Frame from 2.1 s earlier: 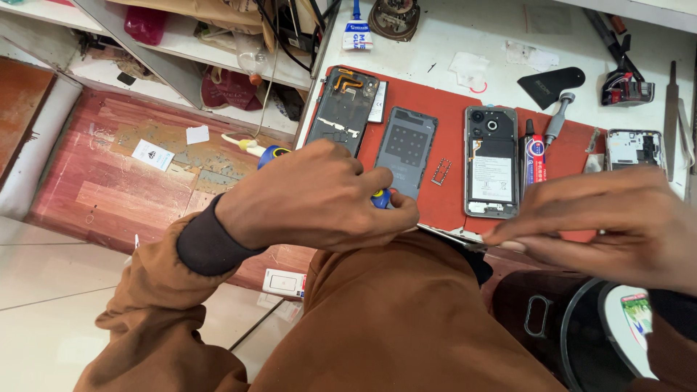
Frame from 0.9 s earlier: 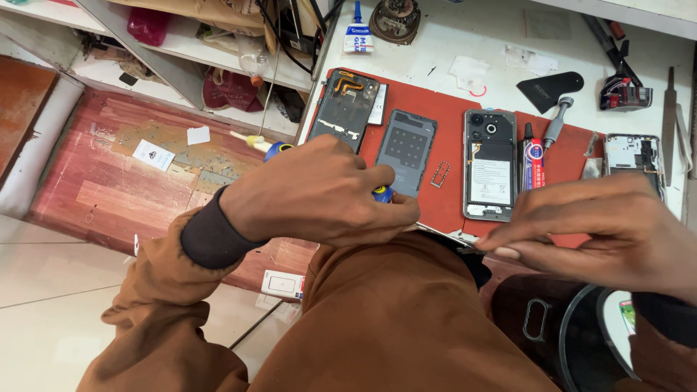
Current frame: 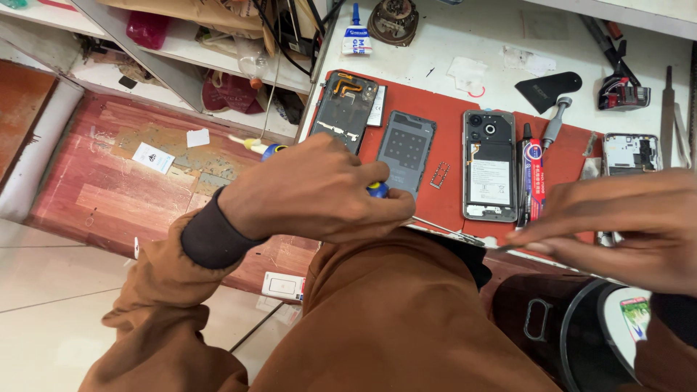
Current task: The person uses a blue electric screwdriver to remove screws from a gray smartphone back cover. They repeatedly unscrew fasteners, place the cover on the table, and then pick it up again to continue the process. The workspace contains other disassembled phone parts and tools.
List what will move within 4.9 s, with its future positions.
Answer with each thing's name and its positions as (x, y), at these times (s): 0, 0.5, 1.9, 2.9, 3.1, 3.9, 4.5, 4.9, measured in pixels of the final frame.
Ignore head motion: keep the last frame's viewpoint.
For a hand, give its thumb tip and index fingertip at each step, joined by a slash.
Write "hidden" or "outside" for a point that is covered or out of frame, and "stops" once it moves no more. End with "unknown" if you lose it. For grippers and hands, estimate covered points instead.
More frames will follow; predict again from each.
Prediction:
blue electric screwdriver: (325, 173) (328, 171) (326, 173) (330, 173) (335, 184) (314, 218) (330, 243) (335, 263)
small metal blade: (499, 249) (460, 240) (469, 235) (511, 218) (460, 227) (434, 86) (440, 92) (440, 92)
left hand: (397, 224)/(392, 201) (402, 224)/(391, 202) (396, 221)/(381, 199) (379, 219)/(398, 196) (392, 224)/(404, 207) (363, 217)/(372, 203) (390, 195)/(396, 213) (406, 220)/(393, 245)
right hand: (544, 238)/(521, 230) (497, 243)/(481, 225) (509, 240)/(488, 225) (540, 220)/(522, 210) (493, 223)/(481, 210) (445, 79)/(447, 76) (437, 206)/(411, 181) (444, 232)/(442, 199)

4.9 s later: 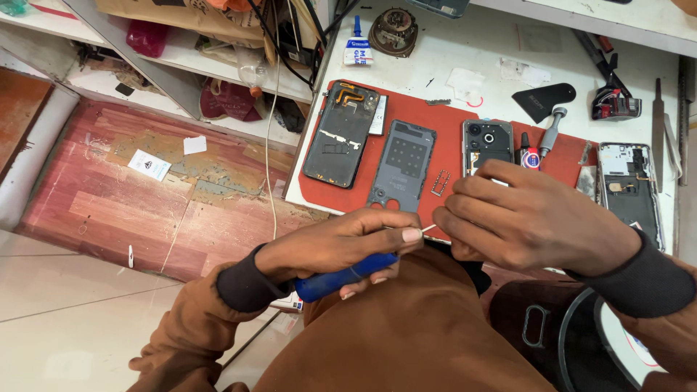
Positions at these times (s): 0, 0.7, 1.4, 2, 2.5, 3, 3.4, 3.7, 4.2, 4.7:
blue electric screwdriver: (344, 275) (360, 283) (336, 261) (301, 232) (318, 237) (328, 234) (431, 235) (454, 240) (487, 253) (475, 260)
gray phone back cover: (401, 171) (401, 171) (401, 171) (401, 171) (401, 171) (401, 171) (401, 171) (401, 171) (415, 177) (431, 179)
white trash bin swing lid with sticker: (632, 346) (632, 346) (632, 346) (632, 346) (671, 355) (659, 342) stops
left hand: (414, 233)/(401, 257) (439, 252)/(415, 277) (411, 227)/(387, 252) (340, 173)/(343, 198) (364, 184)/(361, 207) (361, 174)/(372, 197) (422, 202)/(440, 172) (460, 247)/(479, 204) (406, 206)/(386, 154) (413, 214)/(420, 175)
right hand: (451, 243)/(449, 212) (492, 258)/(492, 221) (504, 248)/(515, 224) (624, 290)/(638, 288) (624, 318)/(634, 325) (641, 310)/(660, 314) (509, 278)/(528, 212) (426, 272)/(432, 229) (452, 260)/(462, 225) (447, 266)/(452, 229)

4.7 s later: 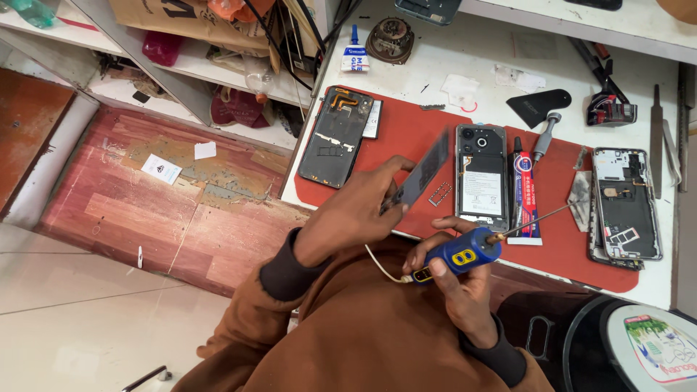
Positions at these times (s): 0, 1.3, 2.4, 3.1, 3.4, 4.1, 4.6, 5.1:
blue electric screwdriver: (460, 255) (409, 255) (403, 257) (410, 253) (411, 250) (417, 243) (429, 234) (428, 236)
gray phone back cover: (417, 176) (369, 100) (386, 95) (356, 100) (358, 97) (371, 108) (389, 123) (388, 119)
left hand: (401, 210)/(407, 173) (348, 147)/(362, 85) (352, 157)/(367, 83) (334, 118)/(391, 106) (338, 116)/(394, 103) (358, 136)/(406, 130) (371, 157)/(407, 150) (372, 157)/(409, 134)
right hand: (432, 261)/(438, 225) (400, 254)/(390, 224) (390, 259)/(386, 234) (396, 250)/(391, 232) (397, 245)/(392, 228) (404, 240)/(400, 217) (417, 229)/(413, 210) (412, 233)/(409, 210)

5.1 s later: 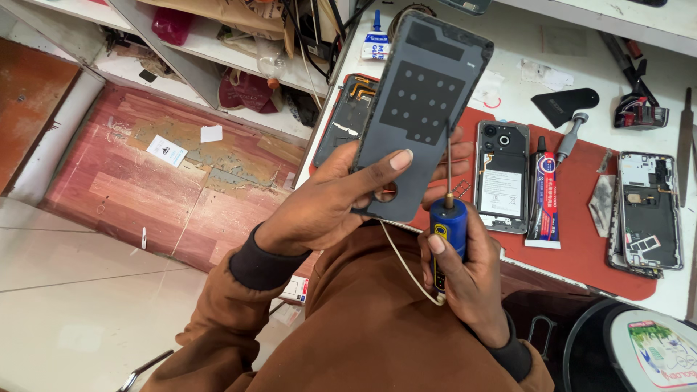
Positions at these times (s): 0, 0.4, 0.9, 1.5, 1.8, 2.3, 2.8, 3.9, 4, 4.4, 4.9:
gray phone back cover: (418, 115) (410, 121) (407, 128) (415, 146) (408, 146) (430, 198) (389, 185) (387, 181) (393, 182) (390, 175) (387, 179)
left hand: (402, 156)/(438, 132) (392, 159)/(424, 150) (388, 169)/(421, 167) (395, 183)/(428, 163) (382, 176)/(403, 158) (415, 201)/(431, 137) (408, 173)/(443, 124) (408, 143)/(445, 134) (413, 146)/(445, 139) (407, 135)/(443, 126) (411, 141)/(442, 132)
right hand: (431, 234)/(427, 209) (430, 235)/(432, 208) (425, 236)/(424, 209) (439, 228)/(439, 200) (433, 237)/(432, 211) (427, 253)/(439, 213) (432, 245)/(436, 212) (425, 241)/(428, 216) (427, 236)/(429, 214) (427, 238)/(430, 216) (427, 234)/(433, 208)

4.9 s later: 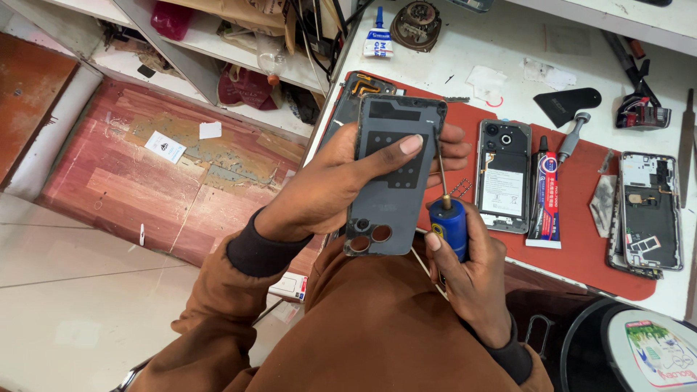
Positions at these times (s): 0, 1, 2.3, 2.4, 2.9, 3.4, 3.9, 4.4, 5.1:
blue electric screwdriver: (448, 233) (457, 229) (431, 245) (429, 246) (423, 248) (446, 231) (483, 219) (451, 218) (409, 251)
gray phone back cover: (392, 175) (381, 194) (321, 201) (329, 201) (331, 204) (355, 239) (369, 242) (363, 114) (353, 58)
left hand: (417, 138)/(448, 129) (414, 166)/(447, 136) (361, 189)/(397, 177) (369, 186)/(405, 183) (376, 191)/(413, 175) (405, 223)/(452, 178) (421, 190)/(440, 139) (424, 138)/(451, 105) (354, 45)/(394, 81)
right hand: (430, 232)/(436, 206) (435, 230)/(448, 203) (410, 251)/(418, 223) (411, 249)/(410, 225) (413, 248)/(404, 224) (442, 222)/(432, 205) (449, 218)/(473, 178) (423, 212)/(439, 185) (396, 254)/(390, 231)

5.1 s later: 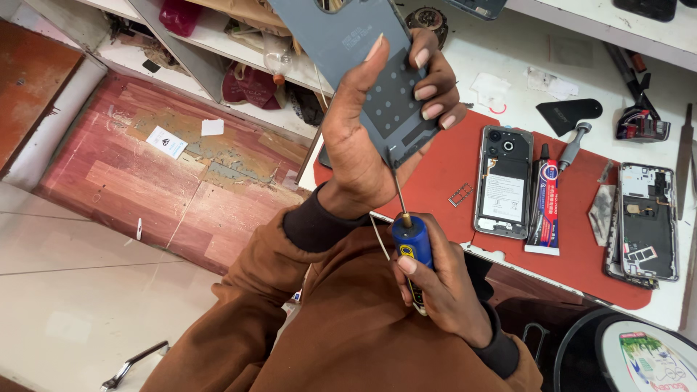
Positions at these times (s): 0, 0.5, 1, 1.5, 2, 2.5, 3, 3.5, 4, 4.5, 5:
blue electric screwdriver: (413, 253) (414, 249) (413, 256) (459, 247) (418, 247) (423, 252) (500, 252) (415, 251) (416, 250) (460, 249) (441, 237)
gray phone back cover: (368, 60) (379, 64) (357, 67) (326, 89) (351, 67) (378, 74) (312, 55) (361, 70) (356, 75) (390, 92) (436, 150)
left hand: (370, 47)/(406, 84) (390, 74)/(410, 87) (382, 120)/(418, 99) (360, 138)/(388, 100) (378, 106)/(409, 86) (388, 87)/(415, 91) (319, 69)/(356, 69) (383, 90)/(413, 90) (381, 104)/(411, 98) (417, 102)/(447, 84) (435, 143)/(443, 104)
right hand: (400, 254)/(394, 232) (403, 256)/(395, 231) (407, 260)/(392, 231) (460, 245)/(443, 212) (404, 253)/(400, 229) (410, 258)/(403, 235) (496, 248)/(486, 213) (402, 255)/(398, 234) (405, 254)/(401, 229) (458, 244)/(449, 210) (445, 234)/(453, 185)

